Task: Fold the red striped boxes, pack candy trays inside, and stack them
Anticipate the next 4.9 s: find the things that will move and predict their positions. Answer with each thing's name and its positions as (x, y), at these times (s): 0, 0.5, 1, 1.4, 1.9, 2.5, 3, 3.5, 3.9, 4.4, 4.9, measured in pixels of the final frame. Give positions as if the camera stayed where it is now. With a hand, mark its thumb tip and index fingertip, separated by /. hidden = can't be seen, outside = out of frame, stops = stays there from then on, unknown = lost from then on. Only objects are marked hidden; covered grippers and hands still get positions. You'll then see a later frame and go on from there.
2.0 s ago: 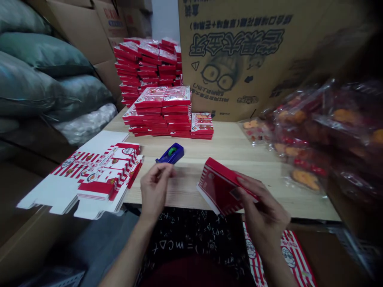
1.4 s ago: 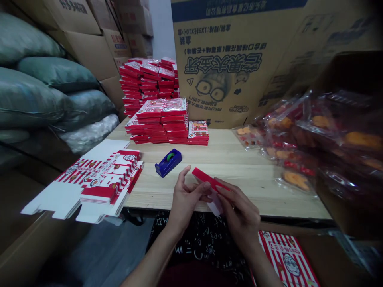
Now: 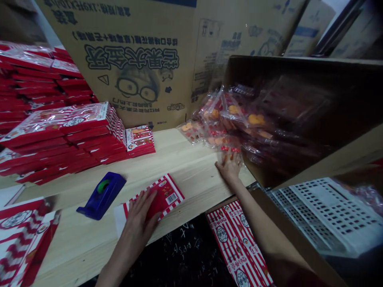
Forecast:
red striped candy box: (152, 200) (151, 202) (140, 217) (153, 207) (154, 213) (153, 213) (154, 215) (138, 226) (159, 212) (162, 198) (153, 198)
clear wrapped candy tray: (230, 153) (211, 183) outside (70, 282) (86, 276) (96, 245) (101, 232) (103, 229) (155, 198) hidden hidden
left hand: (155, 212)/(156, 191) (160, 211)/(128, 182) outside outside/(71, 277) (82, 284)/(93, 256) (75, 250)/(77, 240) (85, 229)/(91, 220) (94, 236)/(109, 224) (147, 214)/(158, 209) (139, 195)/(138, 183) (132, 193)/(137, 183)
right hand: (219, 160)/(229, 151) (234, 186)/(229, 176) (160, 237)/(142, 198) (160, 225)/(137, 197) (163, 231)/(136, 207) (157, 230)/(138, 204) (151, 235)/(139, 193) (136, 244)/(152, 191) (141, 235)/(172, 186) (153, 211)/(178, 174) (164, 177)/(163, 177)

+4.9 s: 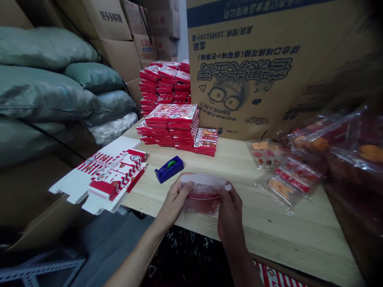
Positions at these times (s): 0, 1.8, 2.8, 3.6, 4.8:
red striped candy box: (203, 197) (168, 265) (164, 261) (166, 256) (186, 192)
left hand: (191, 183)/(196, 177) (175, 213)/(178, 204) (168, 212)/(177, 211) (177, 208)/(183, 210) (161, 169)/(162, 163)
right hand: (218, 186)/(217, 185) (196, 225)/(197, 217) (190, 222)/(188, 217) (188, 214)/(188, 210) (206, 190)/(205, 184)

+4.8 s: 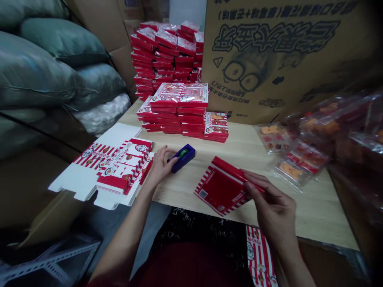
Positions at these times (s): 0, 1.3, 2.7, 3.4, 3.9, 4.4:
red striped candy box: (224, 187) (212, 187) (218, 186) (226, 120) (219, 119) (219, 119)
red striped candy box: (124, 166) (124, 166) (124, 166) (124, 166) (124, 165) (130, 150)
left hand: (178, 160)/(177, 154) (173, 168)/(173, 169) (199, 205)/(209, 198) (135, 174)/(130, 164) (132, 177)/(129, 166) (106, 176)/(107, 170)
right hand: (244, 184)/(241, 177) (220, 192)/(221, 193) (246, 205)/(240, 186) (234, 122)/(236, 119) (228, 139)/(230, 133) (207, 182)/(204, 173)

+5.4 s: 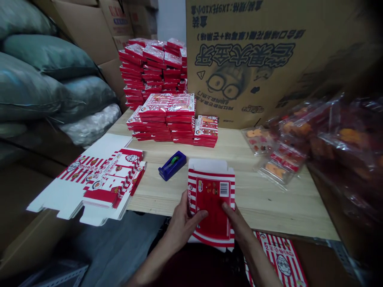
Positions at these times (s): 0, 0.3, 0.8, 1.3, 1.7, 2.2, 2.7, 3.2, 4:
red striped candy box: (211, 204) (214, 210) (211, 212) (207, 211) (201, 230) (200, 236) (199, 236) (202, 237) (203, 238)
left hand: (206, 209)/(201, 191) (212, 218)/(210, 201) (204, 207)/(209, 204) (195, 198)/(195, 186) (187, 196)/(189, 191) (187, 202)/(189, 204) (191, 198)/(189, 189) (192, 204)/(198, 200) (199, 202)/(203, 199)
right hand: (220, 202)/(215, 194) (219, 208)/(213, 199) (225, 215)/(216, 198) (222, 208)/(212, 197) (215, 227)/(207, 211) (217, 207)/(213, 204) (211, 201)/(209, 189) (216, 204)/(211, 200) (212, 204)/(206, 201)

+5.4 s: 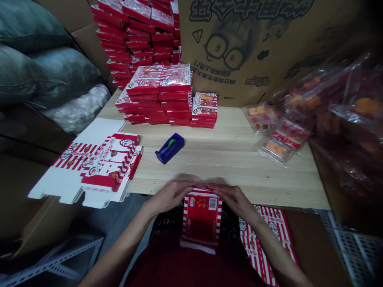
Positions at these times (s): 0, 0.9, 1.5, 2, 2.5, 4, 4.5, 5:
red striped candy box: (202, 218) (209, 204) (199, 179) (200, 169) (201, 172) (211, 172) (213, 183) (206, 174)
clear wrapped candy tray: (284, 141) (284, 141) (284, 141) (284, 141) (284, 141) hidden (220, 166) (150, 175)
left hand: (194, 191)/(201, 186) (162, 149)/(161, 153) (158, 152)/(159, 156) (165, 157)/(168, 157) (199, 164)/(178, 146) (196, 162)/(196, 153) (183, 155)/(203, 163) (145, 185)/(137, 174)
right hand: (214, 192)/(207, 186) (226, 179)/(221, 176) (219, 169)/(215, 162) (214, 172)/(206, 164) (211, 178)/(202, 168) unknown

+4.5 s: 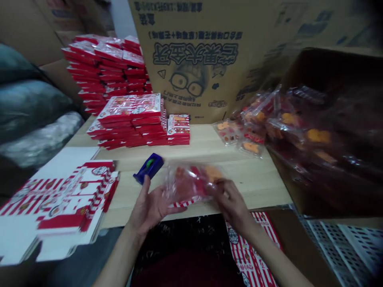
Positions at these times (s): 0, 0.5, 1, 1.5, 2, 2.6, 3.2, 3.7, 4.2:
red striped candy box: (187, 201) (183, 192) (190, 190) (191, 195) (195, 195) (194, 198) (192, 198) (193, 197) (190, 198)
clear wrapped candy tray: (191, 183) (122, 205) (143, 217) (148, 217) (153, 208) (150, 206) (151, 203) (158, 198) (164, 195)
left hand: (155, 178)/(177, 182) (117, 218)/(110, 206) (136, 227)/(135, 215) (144, 225)/(148, 210) (147, 216)/(151, 209) (144, 213)/(145, 209) (155, 199)/(158, 194) unknown
right hand: (216, 197)/(207, 191) (194, 209)/(178, 175) (193, 208)/(179, 177) (196, 212)/(179, 183) (196, 214)/(180, 186) (194, 216)/(179, 185) (191, 214)/(178, 184) (190, 212)/(179, 182) (187, 214)/(176, 183)

